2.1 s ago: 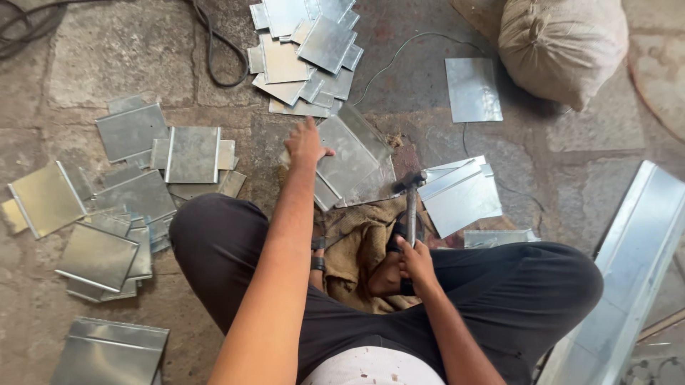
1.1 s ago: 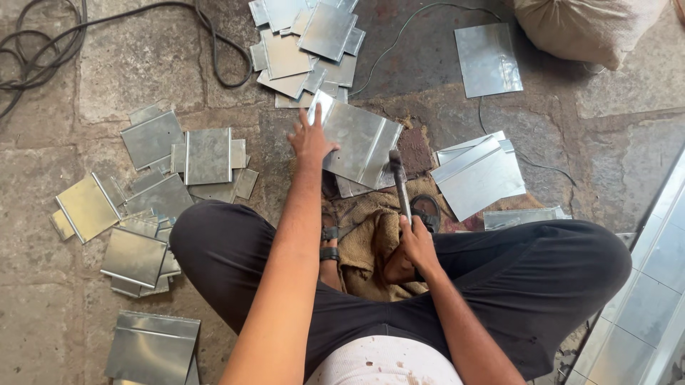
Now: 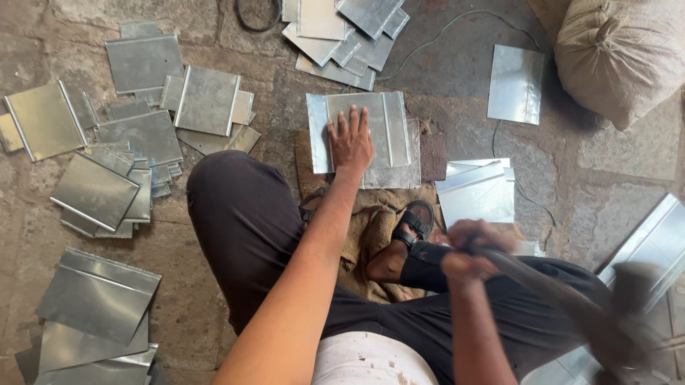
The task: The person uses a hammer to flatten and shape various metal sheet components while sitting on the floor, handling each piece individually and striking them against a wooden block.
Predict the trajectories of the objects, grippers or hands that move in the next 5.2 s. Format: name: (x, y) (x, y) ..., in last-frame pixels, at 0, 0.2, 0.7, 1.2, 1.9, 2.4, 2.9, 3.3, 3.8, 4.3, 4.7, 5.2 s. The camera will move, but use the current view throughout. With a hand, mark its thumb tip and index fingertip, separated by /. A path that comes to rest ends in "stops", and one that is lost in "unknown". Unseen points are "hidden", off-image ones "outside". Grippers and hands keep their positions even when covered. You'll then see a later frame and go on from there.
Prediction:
claw hammer: (562, 299) (400, 203) (510, 256) (594, 243) (596, 242) (432, 176) (417, 186) (630, 258) (445, 156) (406, 179) (630, 266) (447, 145)
ridged galvanized metal sheet: (359, 132) (355, 138) (354, 144) (353, 141) (354, 136) (359, 148) (357, 146) (357, 146) (358, 144) (358, 147) stops
left hand: (368, 128)/(363, 101) (365, 133)/(362, 107) (365, 146)/(364, 119) (358, 134)/(364, 106) (366, 115)/(355, 87) (373, 126)/(363, 99) (369, 124)/(361, 97) (367, 125)/(362, 100) (361, 127)/(361, 99) stops
right hand: (486, 269)/(480, 230) (399, 225)/(398, 239) (464, 253)/(452, 234) (530, 269)/(507, 248) (521, 246)/(505, 227) (431, 210)/(422, 224) (415, 210)/(417, 211) (561, 257)/(536, 230) (446, 201)/(432, 214) (410, 202)/(405, 214) (548, 253)/(530, 221) (445, 193)/(434, 203)

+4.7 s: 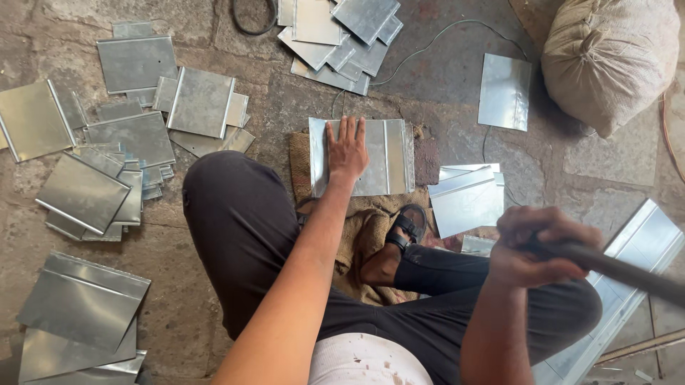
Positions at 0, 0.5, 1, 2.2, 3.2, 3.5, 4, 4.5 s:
claw hammer: (637, 278) (448, 154) (402, 180) (604, 265) (405, 155) (594, 179) (456, 110) (392, 174)
right hand: (555, 265)/(535, 232) (446, 201)/(434, 211) (410, 201)/(404, 211) (529, 235)/(512, 206) (416, 185)/(407, 196) (521, 199)/(496, 181) (452, 156)/(432, 171) (396, 193)/(395, 195)

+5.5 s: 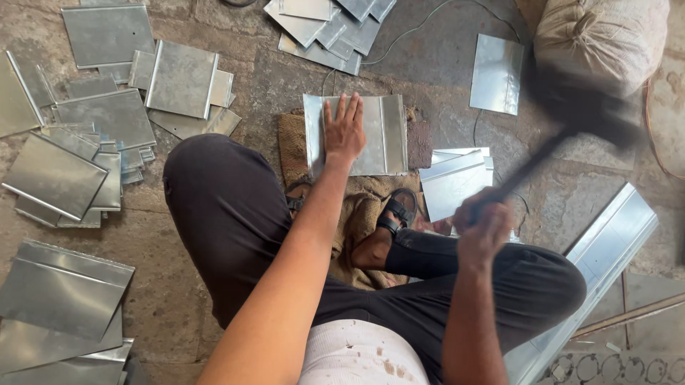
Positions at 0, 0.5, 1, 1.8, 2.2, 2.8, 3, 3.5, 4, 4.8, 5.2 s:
claw hammer: (535, 163) (414, 147) (433, 170) (397, 175) (568, 228) (484, 186) (468, 209) (476, 203) (450, 191) (471, 231) (468, 221)
ridged galvanized metal sheet: (355, 135) (355, 130) (355, 122) (355, 124) (355, 124) (361, 128) (363, 128) (363, 126) (369, 127) (397, 155) (397, 155)
left hand: (359, 118)/(363, 88) (356, 114)/(361, 81) (357, 104)/(364, 74) (363, 119)/(364, 88) (365, 120)/(366, 89) (374, 124)/(375, 98) (379, 126)/(381, 101) (378, 128)/(379, 102) (386, 138)/(386, 112) (413, 231)/(409, 210) (377, 169)/(355, 140)
right hand: (493, 204)/(473, 202) (418, 187)/(412, 195) (421, 193)/(417, 192) (408, 190)/(400, 205) (503, 233)/(482, 215) (471, 224)/(450, 227) (452, 226)/(434, 228) (455, 225)/(439, 231) (437, 208)/(431, 222) (449, 239)/(456, 239) (452, 220)/(448, 229)

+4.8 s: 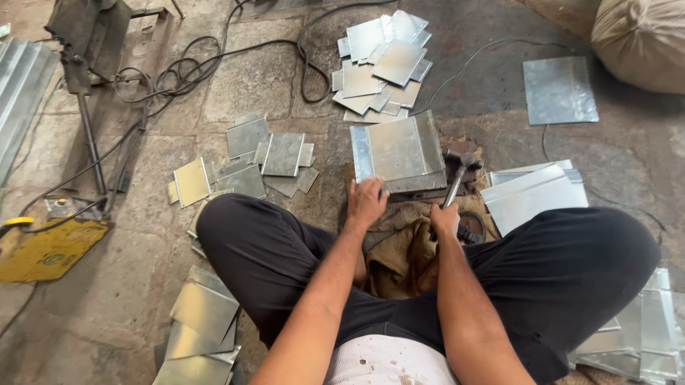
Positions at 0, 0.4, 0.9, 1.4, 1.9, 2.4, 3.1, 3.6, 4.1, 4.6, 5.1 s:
claw hammer: (454, 187) (443, 175) (427, 150) (428, 141) (439, 128) (415, 137) (436, 126) (425, 139) (423, 127) (424, 131) (403, 135)
ridged galvanized metal sheet: (397, 151) (397, 151) (372, 135) (374, 129) (365, 132) (365, 135) (363, 146) (361, 149) (361, 154) stops
left hand: (389, 188)/(383, 172) (342, 137)/(324, 121) (339, 129)/(331, 122) (339, 117)/(328, 101) (329, 121)/(317, 106) (329, 124)/(316, 109) (326, 136)/(314, 121) (324, 140)/(311, 125) (323, 144)/(311, 129) stops
right hand: (431, 196)/(445, 200) (425, 175)/(428, 187) (424, 147)/(418, 158) (420, 160)/(421, 170) (414, 152)/(414, 160) (414, 156)/(411, 169) (426, 153)/(424, 168) (419, 163)/(415, 176) (420, 150)/(415, 163) (416, 148)/(417, 161) (406, 140)/(413, 154)

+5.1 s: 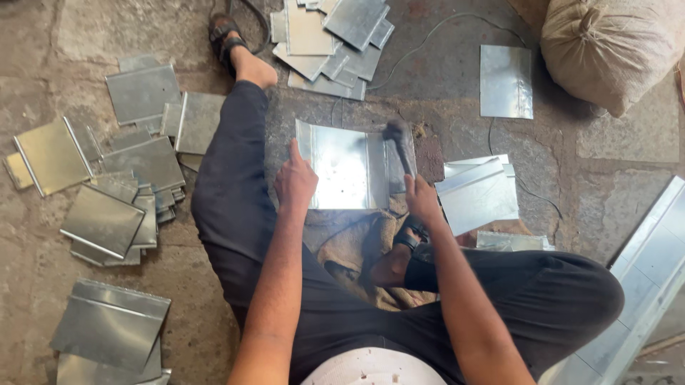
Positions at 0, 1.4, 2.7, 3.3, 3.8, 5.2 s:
claw hammer: (405, 160) (447, 190) (492, 163) (443, 188) (417, 198) (472, 153)
ridged galvanized metal sheet: (341, 167) (376, 163) (367, 143) stops
left hand: (307, 164)/(291, 141) (349, 187)/(338, 172) (375, 121)/(372, 100) (369, 123)/(370, 101) (371, 120)/(370, 95) (370, 120)/(365, 93)
right hand: (412, 170)/(412, 182) (443, 194)/(435, 206) (464, 192)/(459, 196) (441, 225)/(439, 227) (423, 220)/(417, 231) (469, 200)/(449, 210)

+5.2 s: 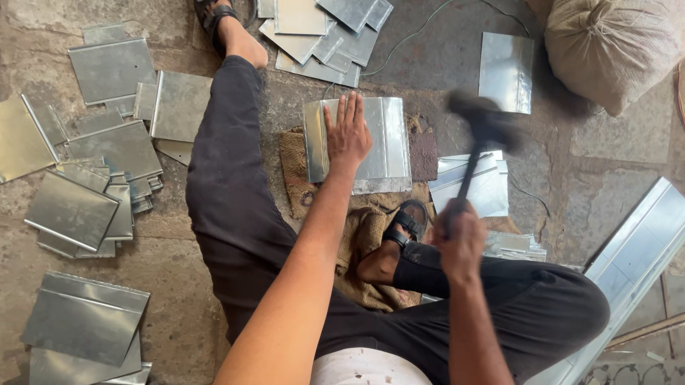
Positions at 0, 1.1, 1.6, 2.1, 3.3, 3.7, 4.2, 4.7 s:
claw hammer: (471, 166) (402, 187) (540, 240) (613, 215) (552, 157) (413, 160) (410, 156) (418, 174)
ridged galvanized metal sheet: (356, 139) (354, 151) (356, 159) (355, 160) (356, 169) (356, 168) (356, 167) (357, 148)
left hand: (363, 117)/(359, 87) (363, 134)/(360, 103) (365, 143)/(363, 111) (364, 143)/(364, 111) (365, 151)/(366, 122) (365, 151)/(365, 120) (366, 152)/(366, 121) (366, 131)/(363, 99)
right hand: (464, 217)/(442, 223) (418, 205)/(411, 210) (483, 235)/(475, 218) (534, 232)/(507, 212) (511, 201)/(487, 198) (418, 182)/(413, 193) (418, 171)/(411, 184) (423, 194)/(417, 206)

